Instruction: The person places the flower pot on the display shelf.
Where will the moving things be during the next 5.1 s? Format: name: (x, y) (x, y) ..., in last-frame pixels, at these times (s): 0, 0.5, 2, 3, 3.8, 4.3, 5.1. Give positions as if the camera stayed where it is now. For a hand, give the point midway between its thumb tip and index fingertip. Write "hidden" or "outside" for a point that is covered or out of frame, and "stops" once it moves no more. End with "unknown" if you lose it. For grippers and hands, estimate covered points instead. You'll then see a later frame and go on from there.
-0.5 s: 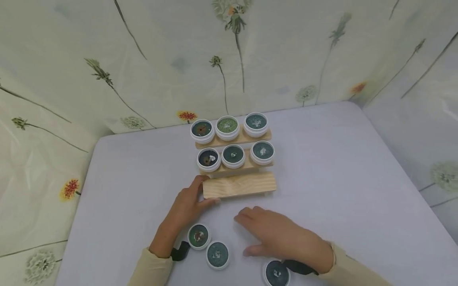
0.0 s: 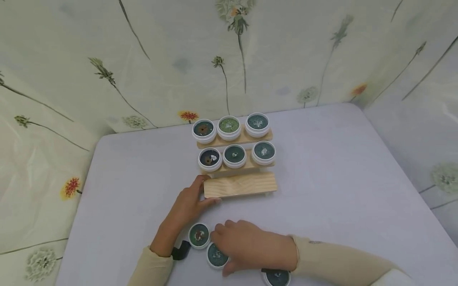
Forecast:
white pot with green top: (218, 255) (223, 251) (214, 186) stops
white pot with green and red top: (199, 235) (199, 235) (199, 235) (199, 235) (205, 253) (226, 256) (241, 191)
right hand: (229, 254) (230, 249) (223, 186) (220, 240) (214, 253) (233, 256) (244, 190)

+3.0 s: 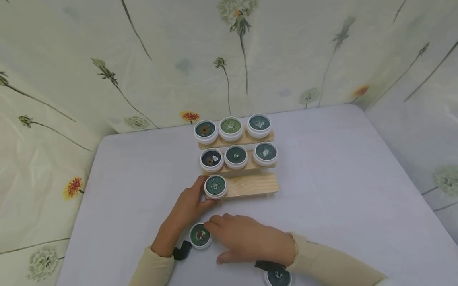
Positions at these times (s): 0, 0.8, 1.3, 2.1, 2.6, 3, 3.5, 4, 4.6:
white pot with green and red top: (200, 236) (206, 253) (227, 257) (242, 192) (243, 186) stops
white pot with dark blue top: (278, 275) (278, 275) (278, 275) (278, 275) (278, 275) (278, 275) (278, 275) (276, 274) (278, 227)
right hand: (222, 240) (215, 253) (234, 257) (246, 191) (248, 184) (251, 184) (265, 240) (272, 273) (277, 225)

